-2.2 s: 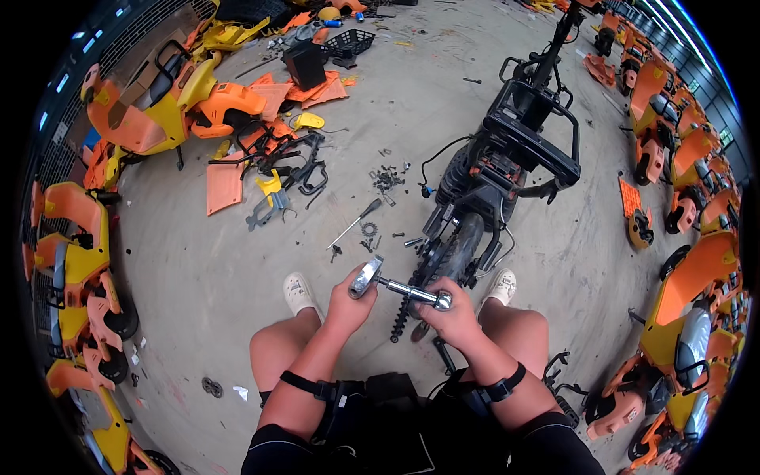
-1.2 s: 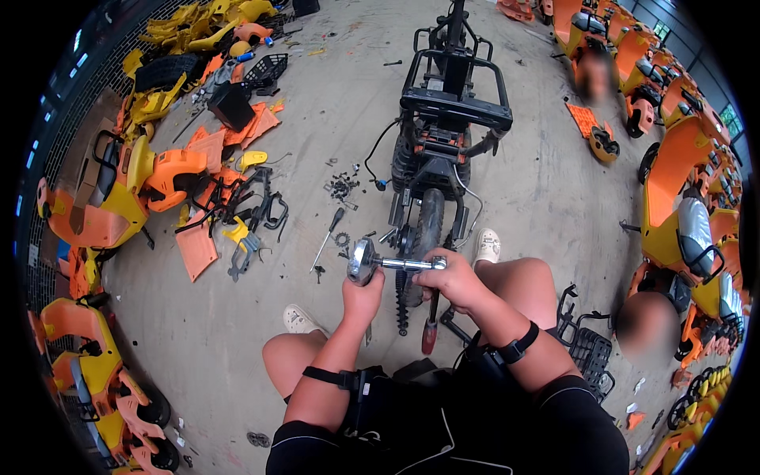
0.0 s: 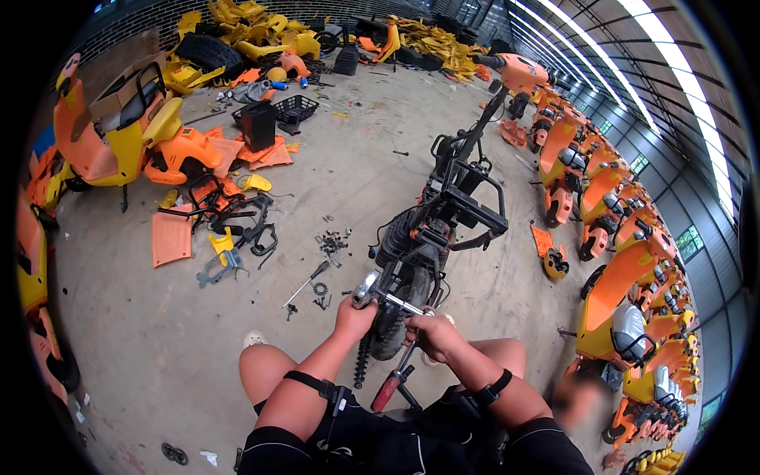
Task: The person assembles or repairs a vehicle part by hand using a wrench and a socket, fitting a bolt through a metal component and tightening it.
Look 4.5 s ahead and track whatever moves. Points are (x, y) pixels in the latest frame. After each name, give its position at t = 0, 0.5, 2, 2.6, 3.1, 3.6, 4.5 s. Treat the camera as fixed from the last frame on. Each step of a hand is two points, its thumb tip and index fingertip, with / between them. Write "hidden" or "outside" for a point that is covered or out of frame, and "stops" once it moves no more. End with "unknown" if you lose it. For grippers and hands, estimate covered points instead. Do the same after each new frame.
silver adjustable wrench: (365, 291) (364, 295) (373, 305) stops
red-handled ratchet with chrome socket: (412, 342) (411, 346) (422, 359) (422, 347) (423, 348) (426, 353) (437, 331)
dark bolt with nut and washer: (380, 293) (379, 296) (391, 307) (387, 309) (389, 309) stops
left hand: (374, 299)/(373, 299) (373, 306)/(369, 304) (383, 311)/(381, 302) (381, 310)/(378, 303) (382, 314)/(379, 308) (382, 316)/(379, 310) (390, 314)/(383, 313)
right hand: (408, 319)/(410, 318) (406, 328)/(405, 324) (417, 339)/(416, 337) (416, 336)/(420, 332) (416, 338)/(419, 336) (419, 338)/(422, 336) (421, 329)/(427, 324)

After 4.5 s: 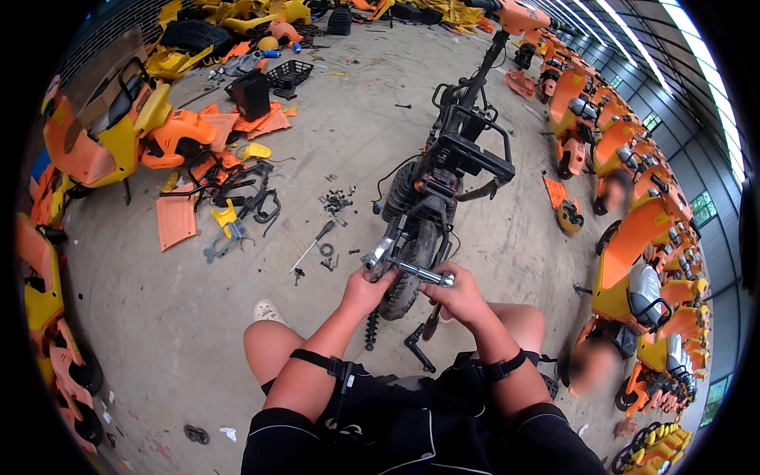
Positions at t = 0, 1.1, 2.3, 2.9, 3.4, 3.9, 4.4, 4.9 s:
silver adjustable wrench: (378, 262) (373, 262) (375, 262) (383, 268) (381, 268) (381, 267) (388, 265) (390, 271)
red-handled ratchet with chrome socket: (442, 289) (444, 293) (441, 293) (447, 300) (445, 298) (438, 302) (435, 315) (435, 308)
dark bolt with nut and washer: (395, 262) (392, 262) (393, 262) (400, 272) (400, 270) (400, 271) (405, 272) (407, 276)
right hand: (424, 287)/(431, 281) (423, 290)/(431, 282) (426, 291)/(433, 281) (430, 300)/(436, 290) (430, 298)/(435, 289) (425, 297)/(431, 289) (429, 299)/(433, 294) (425, 305)/(432, 299)

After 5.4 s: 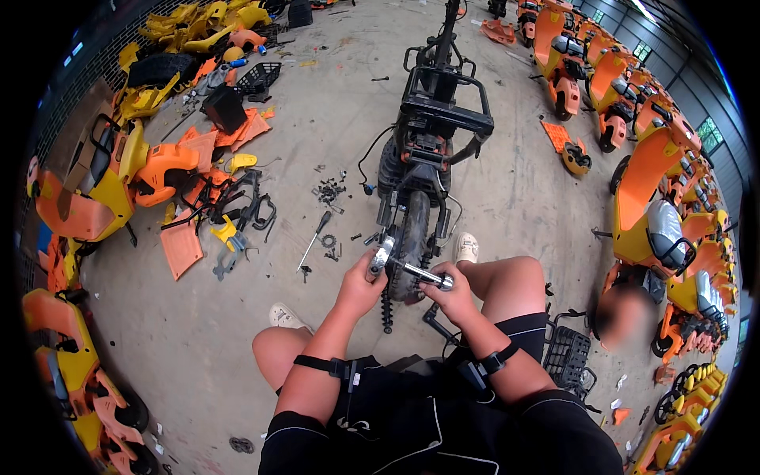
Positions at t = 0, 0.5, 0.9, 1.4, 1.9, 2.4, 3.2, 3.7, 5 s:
silver adjustable wrench: (379, 260) (367, 272) (354, 278) (339, 270) (341, 270) (341, 274) (340, 273) (336, 292) (342, 287)
red-handled ratchet with chrome socket: (439, 284) (405, 303) (401, 310) (417, 290) (420, 290) (425, 294) (421, 303) (427, 292) (438, 290)
dark bolt with nut and washer: (398, 262) (392, 277) (375, 281) (363, 271) (365, 271) (368, 275) (366, 273) (363, 288) (377, 281)
left hand: (383, 274)/(374, 251) (366, 277)/(364, 249) (355, 279)/(352, 251) (354, 276)/(350, 270) (358, 274)/(357, 270) (355, 279)/(352, 267) (354, 277)/(352, 274) (352, 293)/(342, 270) (367, 283)/(354, 266)
right hand: (422, 288)/(428, 277) (409, 295)/(410, 284) (403, 299)/(402, 289) (403, 287)/(411, 278) (404, 294)/(410, 283) (411, 291)/(412, 282) (405, 294)/(406, 285) (411, 300)/(412, 285) (422, 294)/(425, 280)

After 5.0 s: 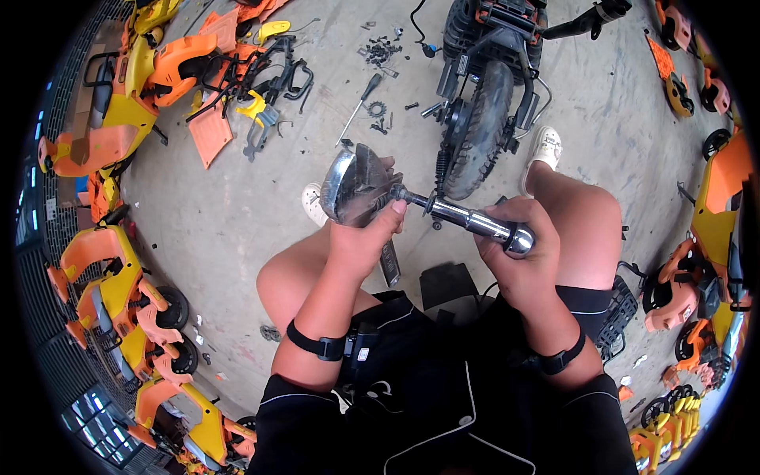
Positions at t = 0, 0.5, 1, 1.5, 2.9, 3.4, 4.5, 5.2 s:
silver adjustable wrench: (363, 199) (352, 204) (348, 204) (351, 203) (368, 198) (375, 198) (363, 199) (362, 198)
red-handled ratchet with chrome socket: (508, 237) (497, 230) (491, 231) (489, 230) (447, 236) (460, 234) (442, 231) (437, 242)
dark bolt with nut and washer: (417, 199) (406, 203) (400, 205) (399, 204) (417, 210) (424, 212) (413, 205) (409, 209)
left hand: (401, 200)/(386, 165) (381, 197)/(374, 166) (373, 197)/(367, 165) (376, 196)/(371, 165) (392, 201)/(390, 170) (401, 195)/(396, 172) (394, 192)/(384, 165) (391, 197)/(383, 169)
right hand: (483, 235)/(492, 216) (468, 236)/(477, 214) (462, 237)/(472, 215) (462, 235)/(472, 216) (426, 229)/(428, 220) (436, 231)/(440, 219) (423, 221)/(428, 217) (415, 233)/(421, 231)

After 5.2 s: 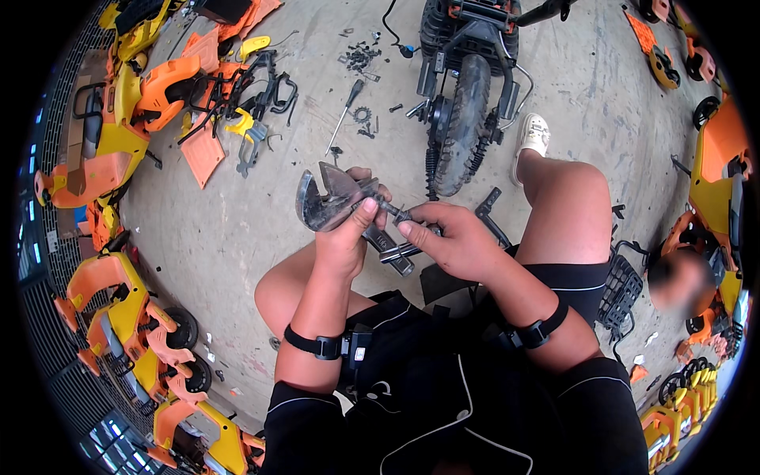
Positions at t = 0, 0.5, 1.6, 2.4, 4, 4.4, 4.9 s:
silver adjustable wrench: (348, 204) (348, 208) (353, 205) (354, 203) (353, 205) (364, 162) (364, 169)
red-handled ratchet with chrome socket: (425, 240) (424, 242) (422, 236) (418, 242) (443, 220) (465, 206) (480, 201)
dark bolt with nut and washer: (394, 210) (395, 214) (396, 215) (399, 215) (431, 168) (464, 154) (483, 151)
left hand: (375, 200)/(366, 174) (376, 203)/(366, 176) (381, 201)/(373, 176) (384, 201)/(375, 177) (353, 170)/(349, 166) (369, 164)/(360, 164) (362, 171)/(351, 171)
right hand: (402, 233)/(409, 230) (403, 233)/(407, 225) (401, 232)/(404, 225) (399, 234)/(397, 231) (434, 189)/(438, 198) (465, 170)/(461, 181) (486, 164)/(480, 178)

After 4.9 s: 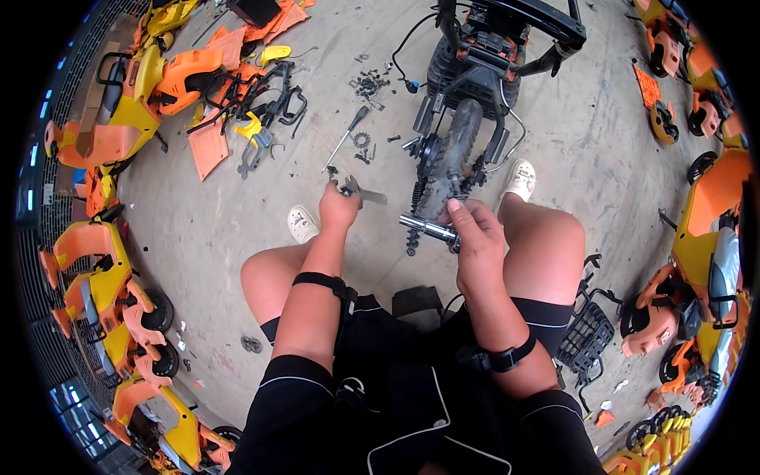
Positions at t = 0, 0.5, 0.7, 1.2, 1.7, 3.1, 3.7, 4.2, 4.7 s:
silver adjustable wrench: (355, 191) (384, 239) (392, 247) (394, 248) (385, 224) stops
red-handled ratchet with chrome socket: (446, 235) (450, 232) (453, 240) (463, 246) (456, 242) (415, 201) (405, 210) (400, 212) (401, 204)
dark bolt with nut and washer: (456, 191) (460, 185) (464, 193) (474, 199) (464, 186) (379, 169) (371, 188) (365, 191) (370, 180)
left hand: (354, 193)/(343, 191) (384, 264)/(383, 266) (396, 280)/(393, 284) (396, 286)/(391, 291) (381, 173)/(376, 170) (369, 179)/(367, 165) (348, 169)/(363, 190) (347, 169)/(361, 183) (347, 165)/(366, 179)
right hand: (456, 203)/(450, 214) (460, 200)/(451, 209) (466, 208)/(457, 214) (476, 214)/(467, 223) (465, 204)/(452, 211) (396, 156)/(394, 187) (379, 187)/(386, 193) (374, 186)/(382, 195) (378, 173)/(386, 188)

